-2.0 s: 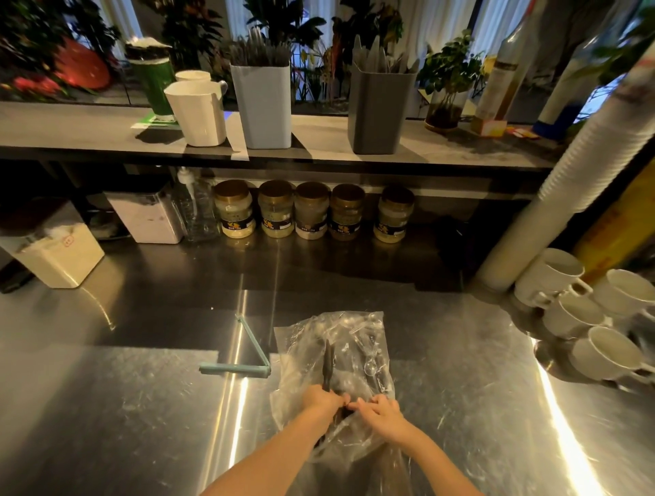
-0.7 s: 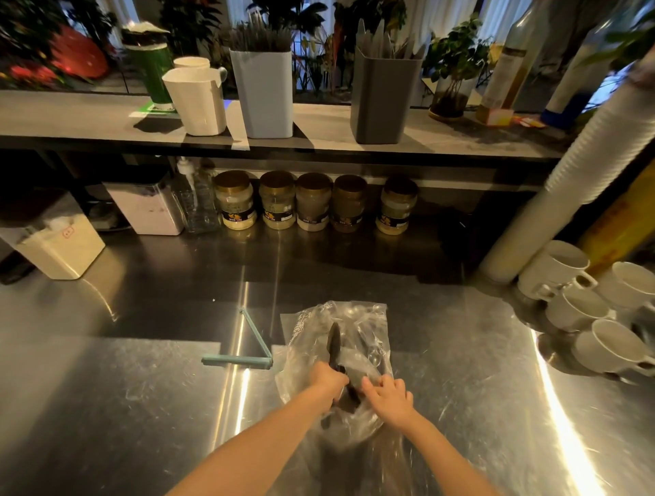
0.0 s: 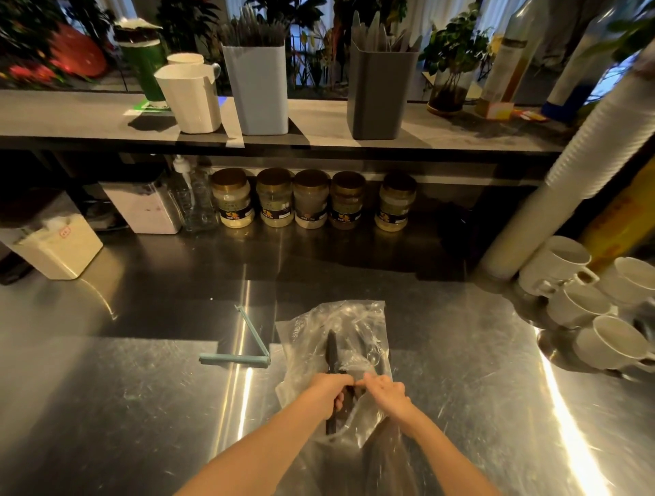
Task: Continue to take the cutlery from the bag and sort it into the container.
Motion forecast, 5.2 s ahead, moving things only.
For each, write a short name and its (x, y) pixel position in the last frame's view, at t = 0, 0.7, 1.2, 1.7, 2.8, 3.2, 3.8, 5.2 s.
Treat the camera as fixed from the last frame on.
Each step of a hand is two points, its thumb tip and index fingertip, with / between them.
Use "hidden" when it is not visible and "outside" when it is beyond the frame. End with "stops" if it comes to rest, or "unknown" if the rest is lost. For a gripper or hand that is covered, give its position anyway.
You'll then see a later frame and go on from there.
clear plastic bag: (338, 364) (339, 369) (349, 367) (345, 358) (347, 353) (349, 360) (354, 358) (359, 365)
bunch of black plastic knives: (333, 376) (309, 375) (343, 373) (368, 398) (424, 386) (419, 395) (419, 393) (430, 355)
left hand: (353, 388)/(350, 390) (331, 386)/(335, 394) (362, 373)/(371, 378) (380, 422)/(380, 425) (366, 363)/(366, 368) (389, 373)/(379, 371) (380, 382)/(381, 388) (338, 353)/(340, 362)
right hand: (365, 371)/(353, 382) (368, 390)/(373, 359) (390, 367)/(393, 350) (352, 373)/(334, 373) (397, 367)/(404, 379) (399, 379)/(386, 382) (400, 375)/(386, 379) (406, 333)/(409, 338)

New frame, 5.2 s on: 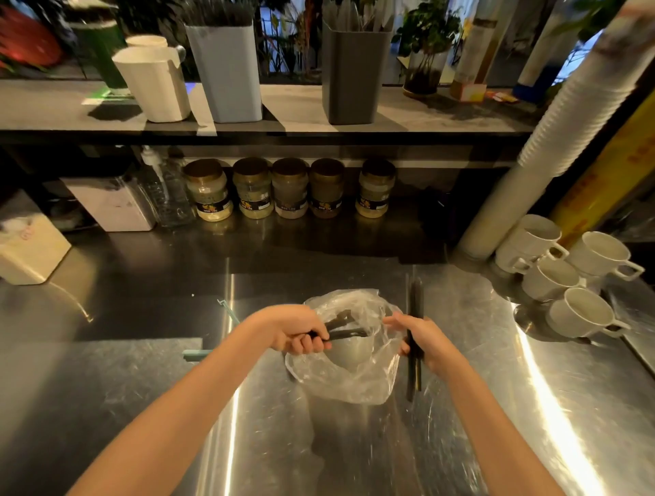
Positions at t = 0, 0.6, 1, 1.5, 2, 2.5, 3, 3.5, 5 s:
clear plastic bag: (346, 350) (348, 364) stops
bunch of black plastic knives: (414, 335) (426, 275) (417, 265) (382, 261) (395, 249) (395, 253) (388, 253) (358, 202) outside
left hand: (324, 339)/(326, 348) (295, 286)/(294, 298) (308, 268)/(319, 271) (352, 276)/(362, 274) (331, 250)/(341, 242) (342, 266)/(354, 265) (351, 221)/(360, 233) (378, 178)/(374, 167) outside
right hand: (390, 315)/(393, 320) (404, 250)/(396, 267) (404, 242)/(403, 229) (362, 237)/(356, 241) (388, 219)/(379, 234) (353, 254)/(358, 251) (367, 242)/(365, 246) (330, 235)/(348, 214) outside

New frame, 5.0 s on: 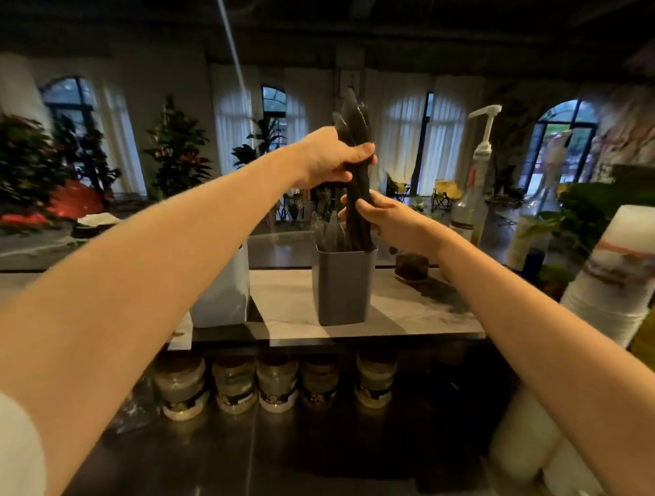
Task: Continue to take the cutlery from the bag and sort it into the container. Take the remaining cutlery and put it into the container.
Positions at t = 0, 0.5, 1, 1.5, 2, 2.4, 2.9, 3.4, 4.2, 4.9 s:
bunch of black plastic knives: (357, 172) (341, 220) (346, 232) stops
left hand: (372, 147)/(372, 154) (349, 226)/(341, 223) (351, 236)/(341, 233) (348, 221)/(342, 230) (340, 456)/(346, 475) outside outside outside outside outside
right hand: (352, 205)/(340, 203) (368, 217)/(365, 179) (374, 241)/(354, 221) (375, 239)/(369, 239) (369, 490)/outside outside outside outside outside outside

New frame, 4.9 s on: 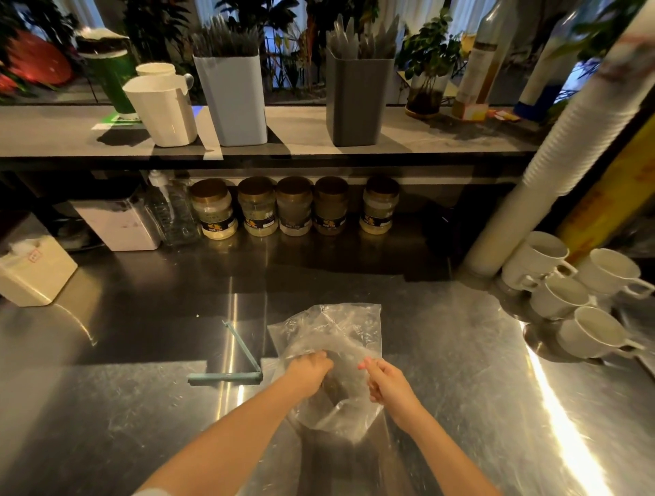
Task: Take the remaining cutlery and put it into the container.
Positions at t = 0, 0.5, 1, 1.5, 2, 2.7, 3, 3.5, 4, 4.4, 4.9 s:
clear plastic bag: (336, 366) (333, 359) (340, 339) (339, 294) (337, 313) (349, 327) (345, 327) (342, 310) (333, 307) (336, 313) (342, 322)
bunch of clear plastic spoons: hidden hidden (389, 312) hidden hidden (386, 271) (378, 287) (392, 272) (378, 306) (372, 320) (365, 337)
left hand: (315, 375)/(321, 369) (353, 365)/(363, 364) (346, 355)/(343, 335) (352, 304)/(349, 306) (339, 331)/(348, 330) (307, 302)/(287, 303) (310, 306)/(308, 307) (302, 282)/(303, 284) (347, 346)/(343, 359) (353, 336)/(342, 322) (345, 341)/(349, 341)
right hand: (363, 360)/(356, 371) (347, 360)/(342, 368) (380, 317)/(367, 327) (360, 301)/(350, 302) (371, 311)/(360, 320) (372, 280)/(375, 282) (368, 296)/(370, 295) (381, 277)/(378, 279) (372, 309)/(367, 327) (369, 314)/(360, 319) (373, 335)/(363, 342)

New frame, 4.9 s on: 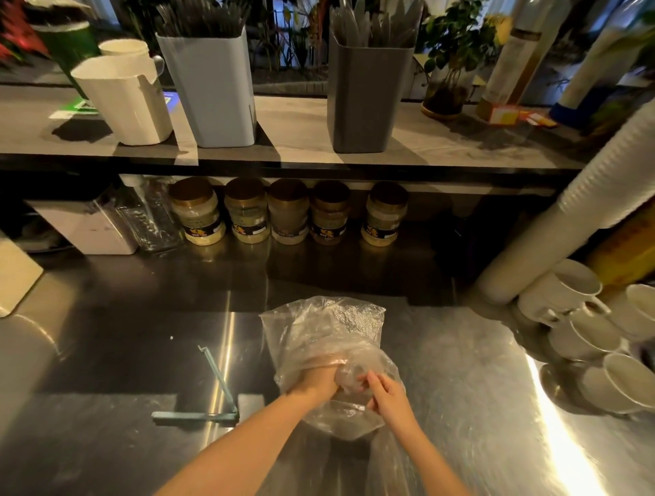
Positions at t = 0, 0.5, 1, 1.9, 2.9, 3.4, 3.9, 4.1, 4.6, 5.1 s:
clear plastic bag: (333, 360) (340, 366) (332, 379) (327, 437) stops
bunch of clear plastic spoons: (358, 376) (363, 359) (356, 362) (383, 343) (340, 352) (378, 338) (349, 343) (366, 341) (365, 347) (384, 337)
left hand: (335, 378)/(341, 376) (354, 377)/(357, 363) (344, 380)/(343, 373) (363, 366)/(361, 361) (341, 348)/(345, 336) (325, 322)/(326, 313) (336, 318)/(334, 318) (319, 317)/(318, 324) (345, 365)/(343, 375) (354, 355)/(356, 363)
right hand: (368, 375)/(356, 383) (381, 351)/(369, 357) (379, 357)/(367, 352) (369, 336)/(362, 341) (338, 365)/(339, 354) (372, 346)/(362, 350) (327, 355)/(331, 363) (345, 352)/(346, 356) (356, 354)/(361, 356) (367, 338)/(362, 346)

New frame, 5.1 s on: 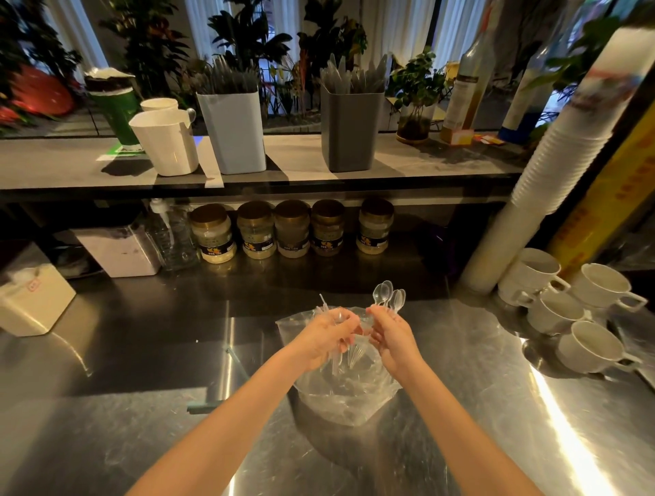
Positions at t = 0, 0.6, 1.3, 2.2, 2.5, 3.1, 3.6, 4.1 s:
bunch of clear plastic spoons: (383, 306) (372, 312) (393, 301) (402, 301) (368, 315) (381, 311) (380, 310) (397, 302)
left hand: (361, 321)/(363, 327) (359, 322)/(364, 321) (353, 319)/(359, 330) (338, 297)/(360, 313) (346, 295)/(364, 300) (324, 291)/(355, 296) (332, 290)/(359, 307) (342, 322)/(343, 327)
right hand: (369, 310)/(366, 316) (351, 314)/(351, 329) (382, 308)/(382, 314) (385, 310)/(385, 315) (341, 323)/(342, 340) (368, 320)/(366, 329) (358, 315)/(355, 319) (377, 300)/(380, 310)

